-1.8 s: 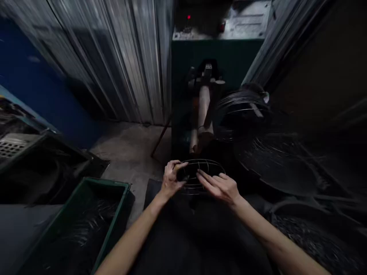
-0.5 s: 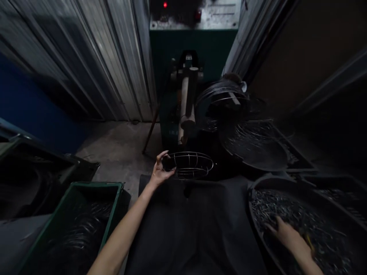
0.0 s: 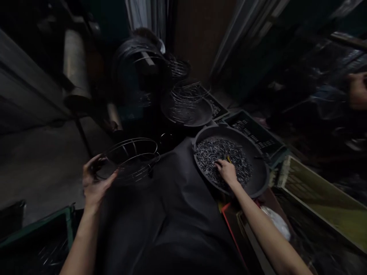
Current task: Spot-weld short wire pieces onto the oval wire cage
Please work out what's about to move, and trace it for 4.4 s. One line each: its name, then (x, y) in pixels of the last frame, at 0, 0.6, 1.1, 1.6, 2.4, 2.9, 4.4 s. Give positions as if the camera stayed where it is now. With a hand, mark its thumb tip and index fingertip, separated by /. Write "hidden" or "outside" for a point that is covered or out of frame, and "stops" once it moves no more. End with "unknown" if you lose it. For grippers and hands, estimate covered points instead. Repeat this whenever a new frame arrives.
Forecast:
oval wire cage: (127, 161) (141, 162) (132, 153) (131, 143) (132, 143) (136, 158) (128, 157)
short wire piece: (217, 163) (135, 154) (120, 150) (124, 138) hidden hidden hidden
left hand: (120, 168)/(99, 155) (133, 168)/(123, 152) (126, 162)/(108, 145) (125, 151)/(105, 139) (116, 156)/(99, 143) (121, 172)/(105, 159) (116, 167)/(109, 151)
right hand: (217, 161)/(217, 165) (146, 160)/(137, 156) (136, 152)/(128, 155) (133, 145)/(126, 145) (180, 151)/(175, 142) (224, 176)/(219, 173) (136, 154)/(125, 156)

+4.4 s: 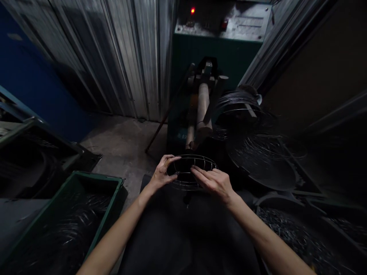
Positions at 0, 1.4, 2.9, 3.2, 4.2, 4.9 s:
oval wire cage: (192, 172) (193, 160) (193, 169) (201, 177) (199, 178) (197, 167)
short wire piece: (194, 163) (194, 153) hidden hidden hidden hidden
short wire piece: hidden hidden (299, 246) (248, 242) (201, 170) (197, 158)
left hand: (175, 173)/(180, 158) (178, 164)/(181, 150) (182, 174)/(179, 157) (186, 176)/(188, 161) (184, 179)/(193, 164) (183, 168)/(187, 153)
right hand: (199, 173)/(191, 170) (200, 163)/(189, 159) (299, 246)/(309, 250) (253, 239)/(252, 233) (206, 182)/(197, 174) (203, 168)/(193, 164)

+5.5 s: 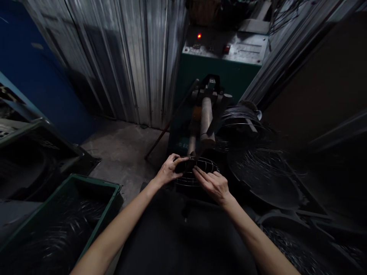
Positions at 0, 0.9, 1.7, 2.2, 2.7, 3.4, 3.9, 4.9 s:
oval wire cage: (196, 171) (202, 196) (208, 213) (209, 204) (198, 187) (195, 171) (194, 170) (199, 192)
short wire piece: hidden hidden (241, 255) (209, 196) (198, 178) (195, 164) hidden hidden
left hand: (181, 172)/(188, 159) (180, 198)/(181, 177) (188, 209)/(190, 198) (196, 207)/(203, 188) (185, 188)/(190, 171) (182, 174)/(187, 160) (180, 173)/(178, 155) (187, 190)/(191, 173)
right hand: (201, 175)/(191, 171) outside (241, 255)/(237, 251) (213, 211)/(204, 198) (204, 189)/(192, 184) (202, 176)/(190, 170) (216, 196)/(210, 186) (237, 236)/(234, 234)

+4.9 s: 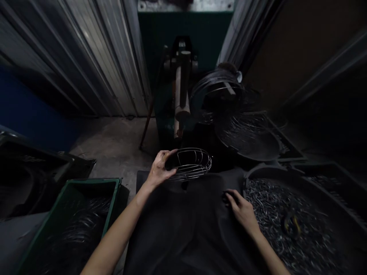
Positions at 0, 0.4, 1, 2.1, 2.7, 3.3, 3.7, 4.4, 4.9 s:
oval wire cage: (188, 163) (187, 165) (183, 154) (180, 148) (185, 159) (188, 163) (184, 162) (183, 150) (184, 149)
short wire piece: (225, 192) (184, 157) (181, 146) hidden hidden hidden hidden hidden hidden
short wire piece: hidden hidden hidden hidden (274, 206) (196, 164) (182, 152) (180, 144) (180, 144)
left hand: (176, 165)/(177, 149) (176, 168)/(181, 153) (173, 158)/(172, 143) (166, 156)/(157, 140) (173, 163)/(168, 148) (176, 165)/(180, 151) (172, 164)/(174, 148) (173, 156)/(173, 141) (172, 155)/(173, 140)
right hand: (226, 190)/(225, 189) (190, 164)/(184, 156) (189, 155)/(179, 153) (250, 186)/(251, 187) (270, 207)/(271, 204) (201, 169)/(197, 166) (191, 160)/(181, 157) (190, 152)/(177, 149) (189, 152)/(177, 148)

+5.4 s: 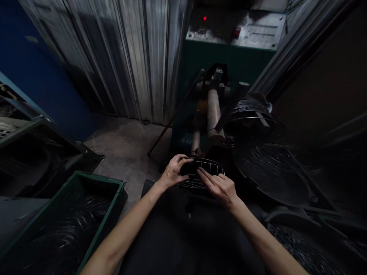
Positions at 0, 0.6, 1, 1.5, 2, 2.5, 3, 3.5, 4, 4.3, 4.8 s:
oval wire cage: (202, 173) (202, 170) (201, 167) (199, 177) (203, 212) (211, 203) (206, 195) (203, 182) (201, 173) stops
short wire piece: hidden hidden hidden hidden outside (250, 235) (204, 185) (203, 172) (202, 166) stops
left hand: (188, 175)/(193, 160) (188, 171)/(194, 156) (187, 170)/(192, 155) (185, 179)/(181, 160) (187, 208)/(190, 189) (191, 200)/(199, 183) (188, 194)/(198, 177) (186, 183)/(194, 165) (184, 176)/(192, 160) stops
right hand: (209, 177)/(196, 170) (209, 173)/(197, 166) (203, 171)/(194, 165) (279, 259)/(277, 256) outside (247, 237)/(242, 230) (214, 197)/(202, 189) (210, 182)/(200, 178) (209, 177)/(196, 173) stops

